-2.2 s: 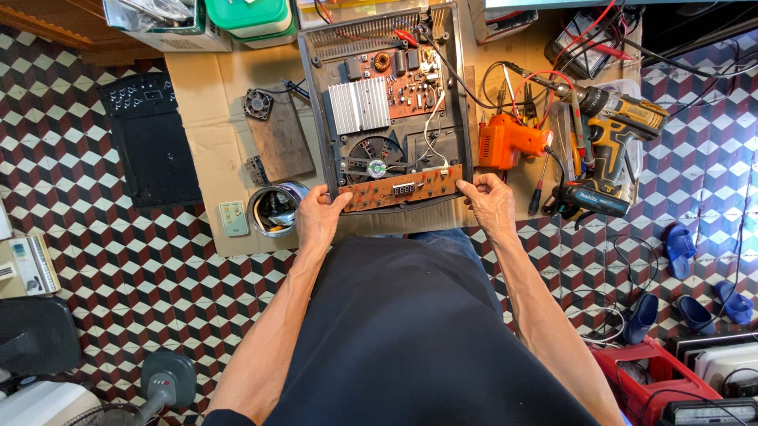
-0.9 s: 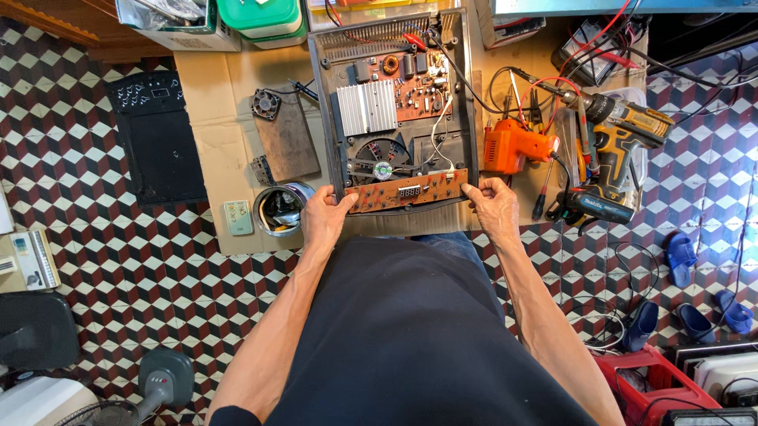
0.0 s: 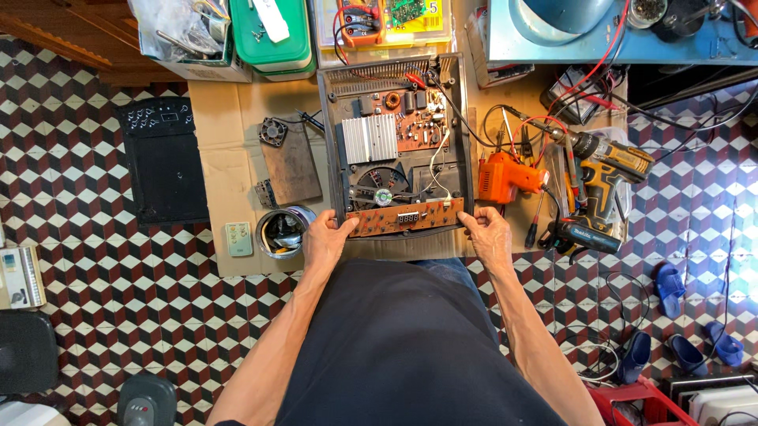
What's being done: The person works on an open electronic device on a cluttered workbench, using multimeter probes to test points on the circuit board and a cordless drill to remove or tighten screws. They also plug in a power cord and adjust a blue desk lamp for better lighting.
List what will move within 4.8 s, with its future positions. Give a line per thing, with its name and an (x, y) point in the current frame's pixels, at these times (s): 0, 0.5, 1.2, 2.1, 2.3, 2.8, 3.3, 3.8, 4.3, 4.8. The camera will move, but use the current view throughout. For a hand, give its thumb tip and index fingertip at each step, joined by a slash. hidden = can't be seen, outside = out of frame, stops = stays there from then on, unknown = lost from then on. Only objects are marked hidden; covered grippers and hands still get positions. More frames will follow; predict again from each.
black power cord with alligator clips: (463, 121) (463, 121) (463, 121) (463, 121) (463, 121) (463, 121) outside outside outside outside
left hand: (355, 222)/(341, 218) (356, 218)/(344, 216) (348, 202)/(336, 202) (373, 159)/(374, 155) (431, 147)/(431, 153) (496, 4)/outside outside outside stops
right hand: (460, 215)/(469, 220) (468, 215)/(467, 213) (484, 230)/(479, 230) (657, 74)/(635, 71) (685, 1)/outside outside outside outside outside outside

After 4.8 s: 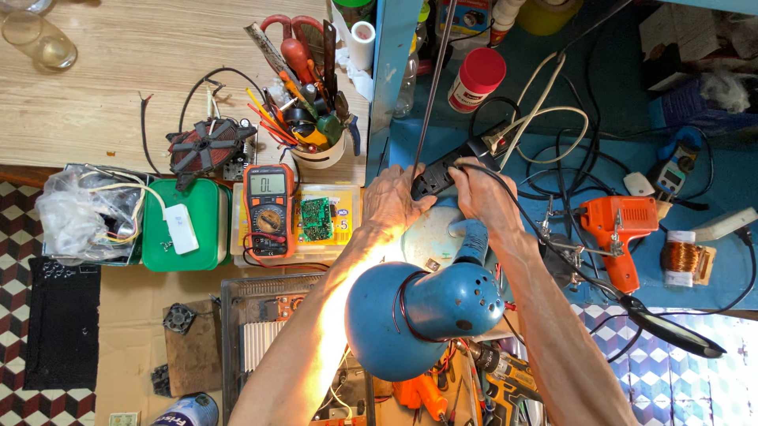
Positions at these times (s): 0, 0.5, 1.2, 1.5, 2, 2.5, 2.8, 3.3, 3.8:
black power cord with alligator clips: (512, 196) (516, 193) (613, 367) outside outside (424, 387) (419, 379) (423, 383) (424, 385)
left hand: (435, 203)/(420, 166) (435, 202)/(421, 167) (396, 218)/(390, 185) (271, 331)/(267, 308) (258, 385)/(259, 373) (297, 309)/(294, 296) (306, 304)/(303, 293) (301, 315)/(303, 306) (302, 315)/(295, 314)
right hand: (455, 174)/(455, 166) (460, 164)/(460, 160) (585, 407)/(579, 378) outside outside (338, 395)/(348, 374) (339, 374)/(354, 350) (344, 367)/(353, 350) (345, 366)/(354, 351)

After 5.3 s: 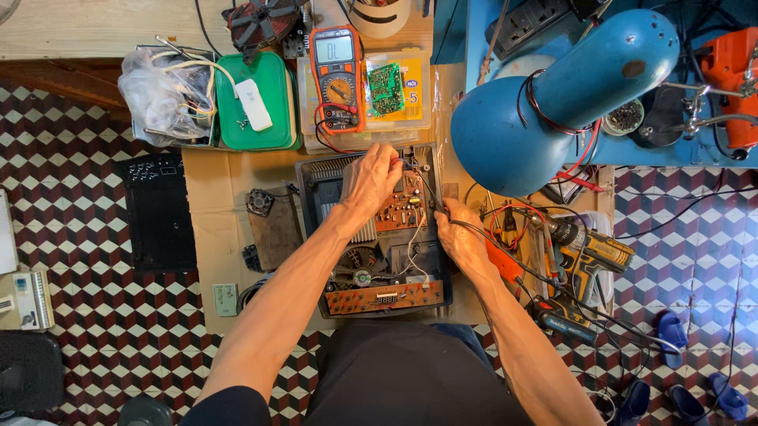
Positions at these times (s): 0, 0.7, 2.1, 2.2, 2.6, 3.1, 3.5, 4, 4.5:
black power cord with alligator clips: (503, 251) (500, 249) (552, 309) (583, 354) (592, 343) (546, 348) (548, 338) (560, 398) (598, 368)
left hand: (399, 165)/(391, 161) (419, 172)/(414, 152) (452, 233)/(450, 221) (471, 281)/(469, 271) (520, 404)/(519, 381) (506, 257)/(532, 294) (483, 220)/(491, 217) (594, 317)/(579, 310) (588, 360)/(592, 365)
right hand: (439, 210)/(441, 208) (439, 210)/(440, 208) (517, 279)/(529, 259) (545, 322)/(554, 292) (573, 340)/(573, 315) (553, 383)/(537, 370) (579, 388)/(555, 358) outside/(551, 420) outside/(598, 387)

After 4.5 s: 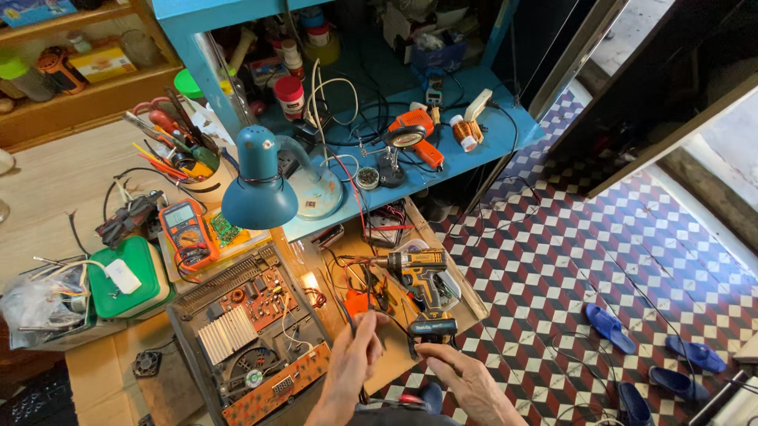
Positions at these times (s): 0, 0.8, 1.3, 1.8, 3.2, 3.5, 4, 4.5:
black power cord with alligator clips: (379, 319) (448, 329) (525, 255) (600, 187) hidden hidden hidden hidden
yellow and black cordless drill: (418, 271) (418, 271) (418, 271) (418, 271) (418, 271) (434, 273) (422, 274) (351, 363)
left hand: (361, 314)/(380, 322) (458, 327)/(465, 335) (505, 300)/(502, 315) (535, 120)/(547, 125) (393, 315)/(398, 322) (377, 399)/(386, 407) outside (210, 397)/(197, 392)
right hand: (433, 362)/(416, 346) (492, 413)/(479, 348) (562, 255)/(537, 248) (559, 238)/(549, 250) (468, 132)/(456, 151) (441, 291)/(450, 295) (418, 296)/(422, 290) (376, 367)/(374, 344)

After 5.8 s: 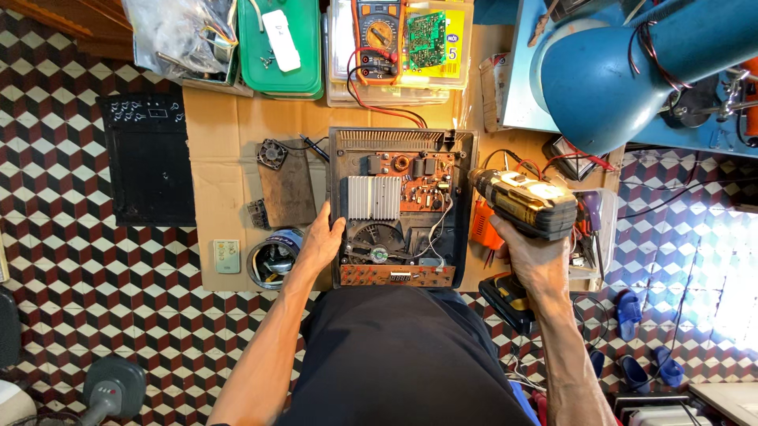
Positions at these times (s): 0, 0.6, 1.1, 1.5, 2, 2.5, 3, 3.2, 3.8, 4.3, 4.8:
yellow and black cordless drill: (528, 213) (527, 207) (525, 206) (521, 198) (523, 199) (525, 207) (543, 234) (538, 239) (540, 252) (528, 267) (523, 259)
left hand: (341, 220)/(328, 200) (344, 221)/(330, 199) (344, 221)/(331, 200) (347, 217)/(340, 200) (406, 195)/(407, 174) (431, 192)/(430, 173) (437, 167)/(443, 171) (437, 169)/(444, 165) (263, 56)/(259, 56) (276, 56)/(274, 51) (354, 175)/(337, 151)
right hand: (494, 223)/(511, 206) (492, 216)/(508, 199) (489, 216)/(513, 193) (489, 206)/(501, 188) (488, 206)/(500, 192) (489, 212)/(500, 203) (506, 241)/(514, 236) (506, 246)/(512, 227) (509, 255)/(518, 239) (500, 270)/(508, 265) (492, 261)/(500, 259)

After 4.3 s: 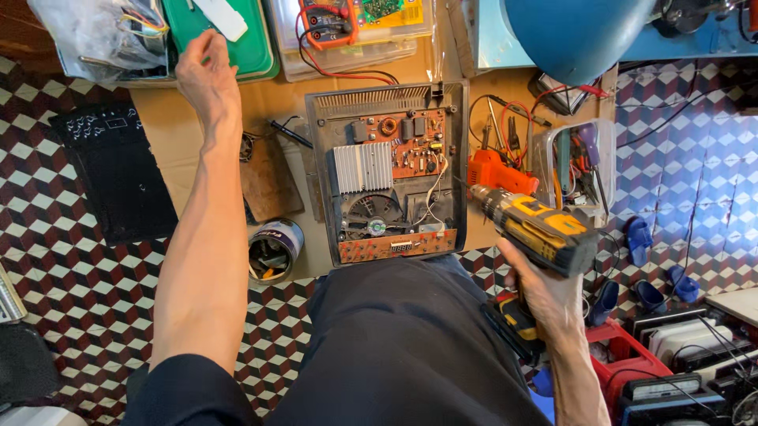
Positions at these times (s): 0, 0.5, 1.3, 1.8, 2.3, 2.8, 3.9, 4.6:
yellow and black cordless drill: (535, 237) (528, 227) (525, 226) (525, 225) (520, 222) (512, 207) (556, 250) (498, 240)
left hand: (219, 37)/(216, 31) (331, 160)/(308, 136) (325, 173)/(316, 158) (327, 172)/(320, 159) (326, 168)/(316, 157) (326, 171)/(313, 160) (432, 176)/(438, 176) (214, 62)/(216, 65)
right hand: (504, 244)/(513, 235) (495, 234)/(504, 229) (494, 237)/(500, 236) (492, 237)/(499, 235) (488, 232)/(494, 235) (481, 220)/(494, 196) (520, 264)/(524, 261) (460, 253)/(474, 228)

